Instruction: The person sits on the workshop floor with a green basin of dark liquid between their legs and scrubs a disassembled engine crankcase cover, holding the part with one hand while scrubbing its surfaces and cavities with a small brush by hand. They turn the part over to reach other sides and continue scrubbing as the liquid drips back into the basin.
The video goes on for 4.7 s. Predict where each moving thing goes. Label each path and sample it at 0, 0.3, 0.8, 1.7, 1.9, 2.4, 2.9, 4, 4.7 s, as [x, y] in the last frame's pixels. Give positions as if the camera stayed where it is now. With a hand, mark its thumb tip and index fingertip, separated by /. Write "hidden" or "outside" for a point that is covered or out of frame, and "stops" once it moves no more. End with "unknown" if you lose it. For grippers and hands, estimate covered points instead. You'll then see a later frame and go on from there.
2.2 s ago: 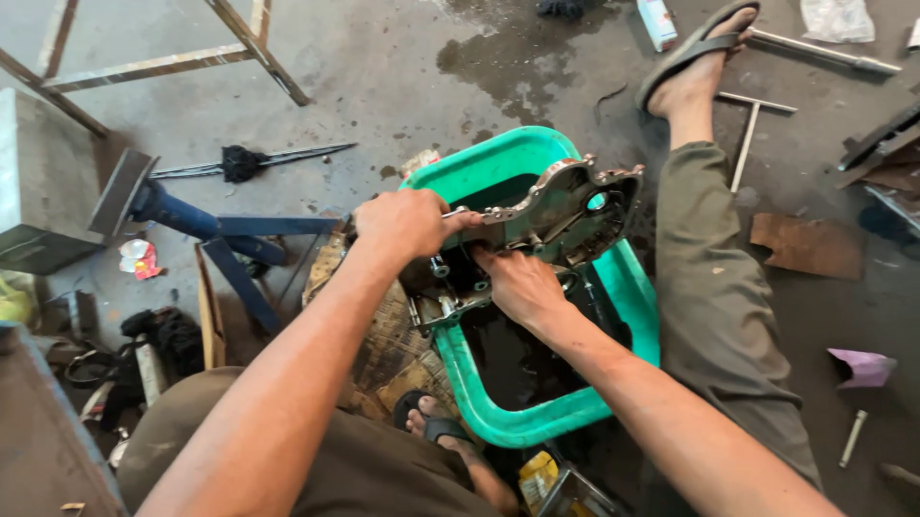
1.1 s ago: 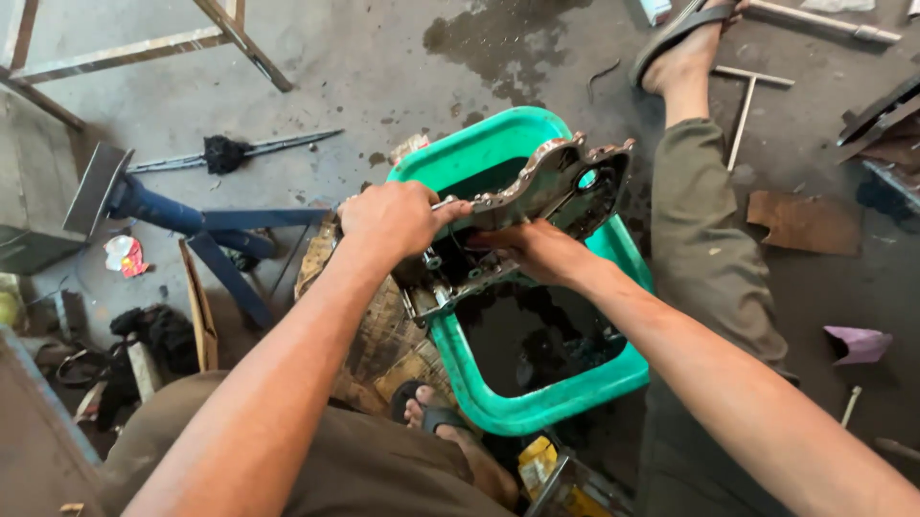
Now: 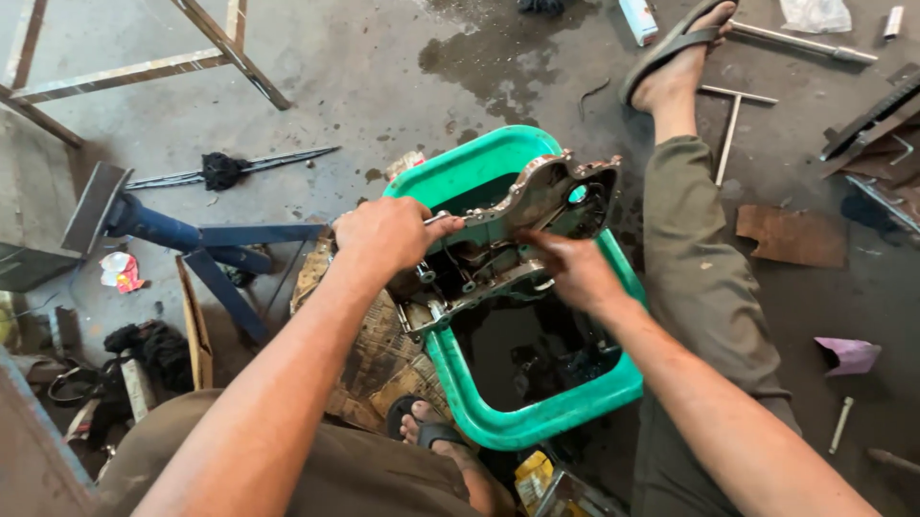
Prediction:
small purple scrubbing piece: [520, 237] [511, 236] [506, 242] [451, 247] [449, 250] [456, 244] [456, 243] [468, 241] [465, 241]
right hand: [553, 264]/[519, 233] [542, 257]/[512, 232] [527, 256]/[507, 234] [499, 275]/[451, 247] [469, 267]/[451, 242] [459, 269]/[452, 236] [463, 265]/[454, 235] [456, 238]/[458, 227] [460, 246]/[465, 237]

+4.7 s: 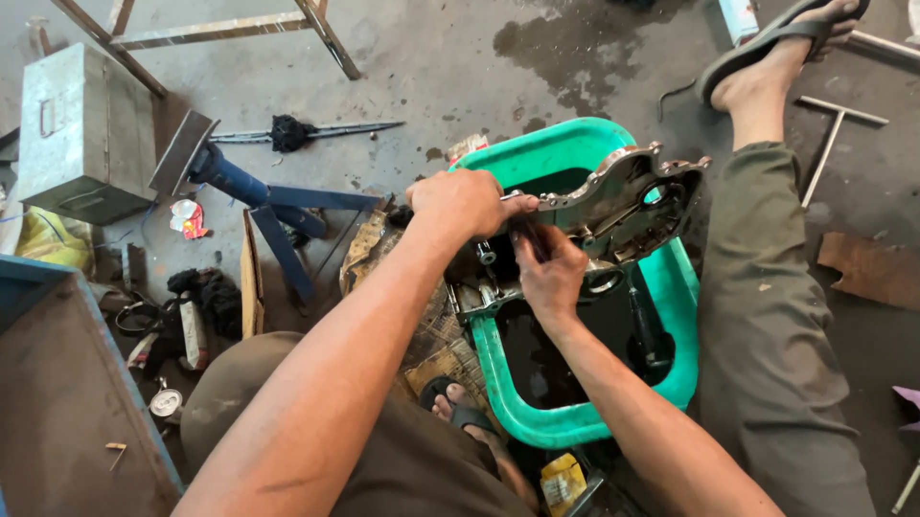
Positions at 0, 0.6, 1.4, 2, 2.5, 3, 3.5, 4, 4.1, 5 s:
metal engine crankcase cover: [572, 236] [573, 238] [575, 233] [573, 236] [569, 234] [568, 223] [567, 228] [569, 232] [562, 242] [556, 258]
small purple scrubbing piece: [526, 233] [527, 233] [529, 229] [524, 248] [496, 256] [489, 263] [489, 252] [592, 274] [600, 235] [584, 168]
left hand: [537, 209]/[482, 206] [537, 210]/[482, 209] [538, 207]/[482, 205] [539, 209]/[489, 213] [538, 205]/[484, 207] [542, 198]/[490, 199] [544, 203]/[494, 203] [531, 204]/[508, 192] [513, 204]/[504, 185] [441, 240]/[439, 216]
right hand: [520, 237]/[526, 228] [517, 236]/[527, 222] [522, 226]/[528, 217] [513, 250]/[519, 238] [498, 257]/[492, 245] [495, 270]/[479, 254] [514, 257]/[479, 245] [589, 292]/[577, 287] [609, 248]/[597, 237] [576, 179]/[584, 172]

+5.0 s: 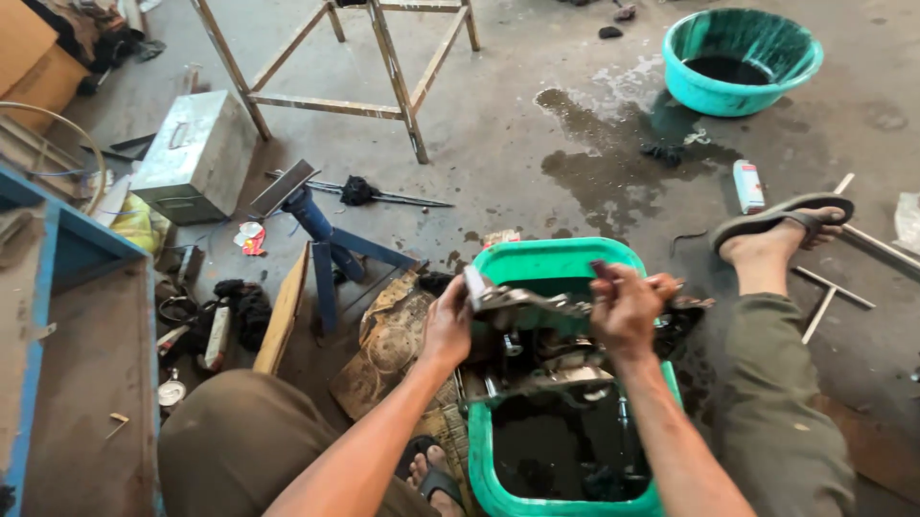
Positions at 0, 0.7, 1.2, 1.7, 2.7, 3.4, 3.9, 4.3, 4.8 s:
metal engine crankcase cover: [563, 339] [532, 369] [518, 347] [551, 345] [557, 339] [561, 340] stops
small purple scrubbing piece: [601, 270] hidden hidden hidden hidden hidden [580, 338] [580, 346] [576, 338]
left hand: [472, 300]/[475, 280] [534, 302]/[512, 305] [530, 283]/[519, 267] [571, 284]/[584, 256] [588, 284]/[602, 258] [589, 281]/[604, 267] [586, 282]/[602, 264] [586, 283]/[603, 268] [597, 287]/[611, 273]
right hand: [593, 278]/[600, 273] [594, 288]/[587, 278] [598, 372]/[599, 369] [605, 402]/[601, 391] [567, 337]/[576, 335] [577, 338]/[586, 336] [582, 348]/[595, 352] [585, 353]/[596, 357] [583, 351]/[585, 348]

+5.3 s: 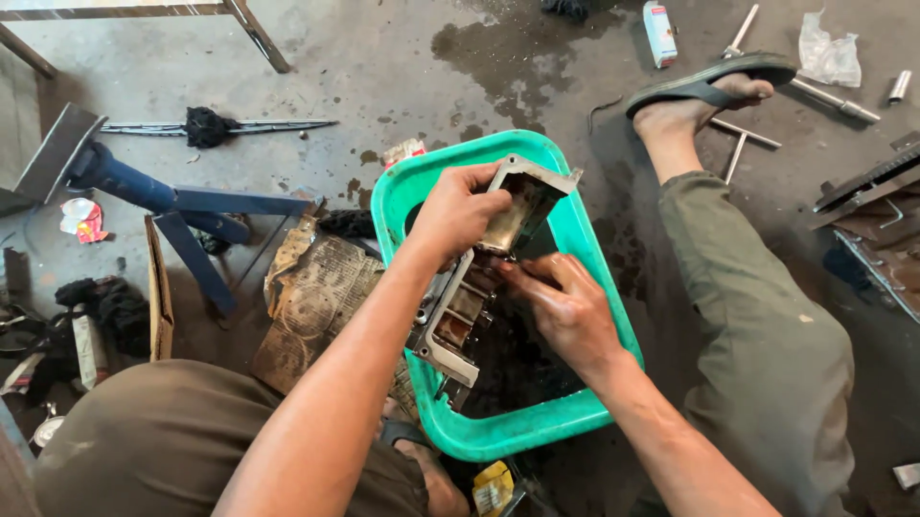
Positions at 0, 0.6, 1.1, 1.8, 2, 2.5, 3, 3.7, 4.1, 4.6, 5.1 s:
small purple scrubbing piece: [497, 264] [505, 266] [508, 266] [509, 269] [483, 267] [524, 272] [533, 254] [533, 266] [532, 259] [509, 267] [501, 279]
right hand: [518, 299]/[503, 265] [523, 288]/[515, 278] [519, 288]/[507, 268] [513, 290]/[506, 275] [499, 283]/[495, 271] [525, 283]/[524, 276] [537, 266]/[537, 257] [547, 271]/[539, 270] [556, 268]/[533, 258] [536, 275]/[515, 269] [532, 289]/[500, 284]

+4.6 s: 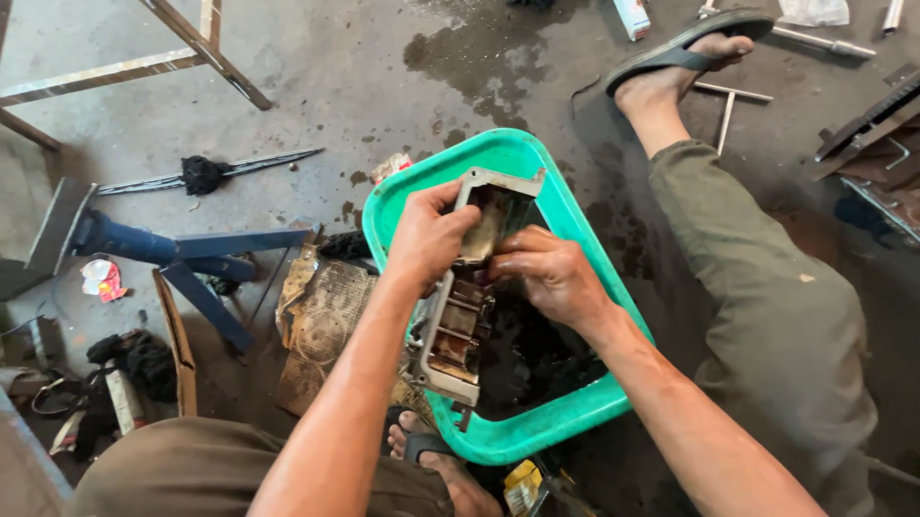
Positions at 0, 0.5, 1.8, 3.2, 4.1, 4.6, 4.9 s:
metal engine crankcase cover: [469, 287] [469, 286] [464, 291] [459, 291] [453, 296] stops
small purple scrubbing piece: [487, 273] [481, 286] [513, 276] [536, 266] [497, 268] [451, 292] [454, 294]
left hand: [475, 215]/[488, 189] [471, 213]/[483, 191] [460, 218]/[473, 197] [456, 217]/[466, 192] [453, 219]/[462, 194] stops
right hand: [517, 276]/[493, 274] [514, 291]/[480, 291] [519, 275]/[513, 269] [535, 237]/[527, 233] [510, 269]/[517, 260] [495, 308]/[457, 297] [483, 315]/[465, 301]

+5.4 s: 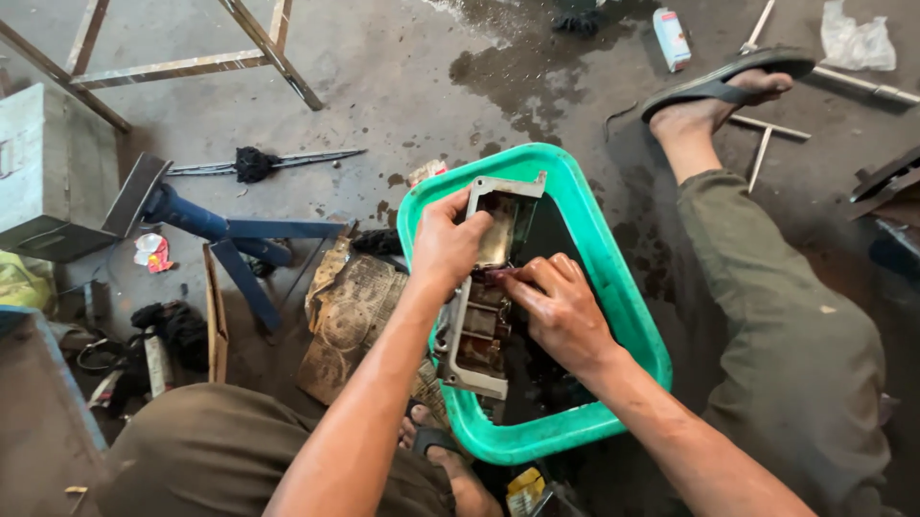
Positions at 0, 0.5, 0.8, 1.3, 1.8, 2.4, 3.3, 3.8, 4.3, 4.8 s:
metal engine crankcase cover: [486, 290] [493, 287] [498, 288] stops
small purple scrubbing piece: [497, 274] [515, 269] [517, 268] [512, 287] [500, 305] [507, 294] [508, 278] [509, 285] [510, 287] [501, 287]
right hand: [524, 299]/[496, 279] [542, 293]/[512, 269] [541, 284]/[523, 270] [546, 299]/[522, 287] [518, 337]/[501, 323] [539, 309]/[512, 307] [521, 295]/[506, 282] [530, 299]/[515, 289] [532, 291]/[519, 288] [528, 293]/[509, 293]

